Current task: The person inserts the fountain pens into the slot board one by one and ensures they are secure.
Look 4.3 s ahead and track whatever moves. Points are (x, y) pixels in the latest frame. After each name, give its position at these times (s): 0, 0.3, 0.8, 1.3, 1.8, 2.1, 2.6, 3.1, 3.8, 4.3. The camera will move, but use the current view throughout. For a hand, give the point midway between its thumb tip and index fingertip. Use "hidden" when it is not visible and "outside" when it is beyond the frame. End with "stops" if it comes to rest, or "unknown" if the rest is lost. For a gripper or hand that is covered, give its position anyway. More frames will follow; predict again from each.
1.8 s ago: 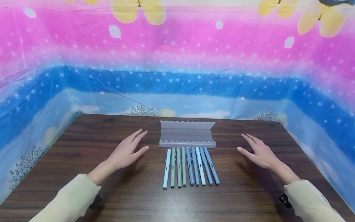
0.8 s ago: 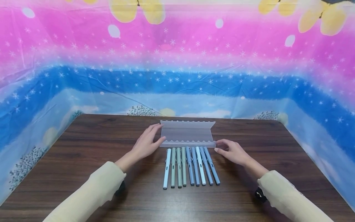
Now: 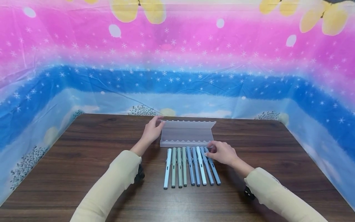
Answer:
blue-gray fountain pen: (212, 165) (216, 165) (218, 166) (219, 160) (218, 147) (218, 141) (217, 126) (214, 126) stops
right hand: (201, 148) (202, 149) (201, 151) (204, 144) (207, 132) (208, 126) (211, 114) (209, 114) (207, 116) (206, 115)

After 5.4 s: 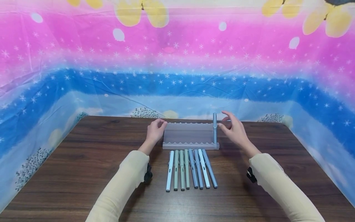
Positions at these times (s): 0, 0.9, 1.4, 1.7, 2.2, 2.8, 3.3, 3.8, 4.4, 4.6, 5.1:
blue-gray fountain pen: (210, 168) (210, 168) (210, 168) (210, 169) (214, 169) (219, 169) (217, 165) (216, 158) (217, 149) (216, 145) (216, 137)
right hand: (215, 118) (204, 146) (200, 150) (199, 151) (202, 152) (202, 154) (202, 148) (204, 140) (207, 132) (208, 129) (209, 122)

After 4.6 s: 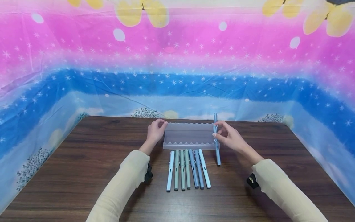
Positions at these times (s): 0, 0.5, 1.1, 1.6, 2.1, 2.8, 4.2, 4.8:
blue-gray fountain pen: (217, 145) (216, 137) (213, 128) (212, 126) (211, 130) stops
right hand: (208, 129) (209, 122) (208, 114) (208, 112) (206, 117) stops

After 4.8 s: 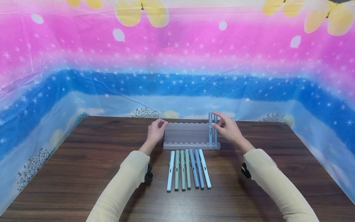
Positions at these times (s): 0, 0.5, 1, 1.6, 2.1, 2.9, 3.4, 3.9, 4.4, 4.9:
pale blue fountain pen: (205, 168) (205, 168) (205, 168) (205, 168) (207, 168) (215, 171) (216, 169) (216, 164) (214, 157) (213, 149)
right hand: (207, 118) (206, 130) (203, 142) (197, 150) (196, 151) (200, 155) (201, 152) (202, 146) (202, 139) (204, 132)

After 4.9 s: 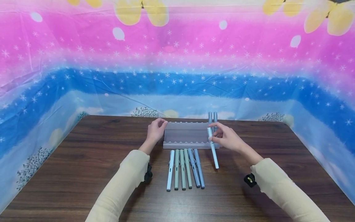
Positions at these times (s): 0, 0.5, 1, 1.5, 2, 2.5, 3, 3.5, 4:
pale blue fountain pen: (213, 148) (214, 142) (213, 136) (213, 131) (211, 126) (208, 125) (206, 129) stops
right hand: (203, 132) (206, 126) (206, 121) (206, 117) (206, 112) (204, 112) (202, 116) stops

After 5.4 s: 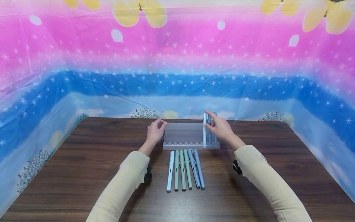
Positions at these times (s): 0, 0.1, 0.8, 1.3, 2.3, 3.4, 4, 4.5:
blue-gray fountain pen: (199, 169) (199, 169) (199, 169) (199, 169) (200, 169) (210, 170) (208, 161) (206, 149)
right hand: (200, 117) (200, 117) (201, 132) (198, 143) (191, 151) (194, 153) (196, 143) (197, 133)

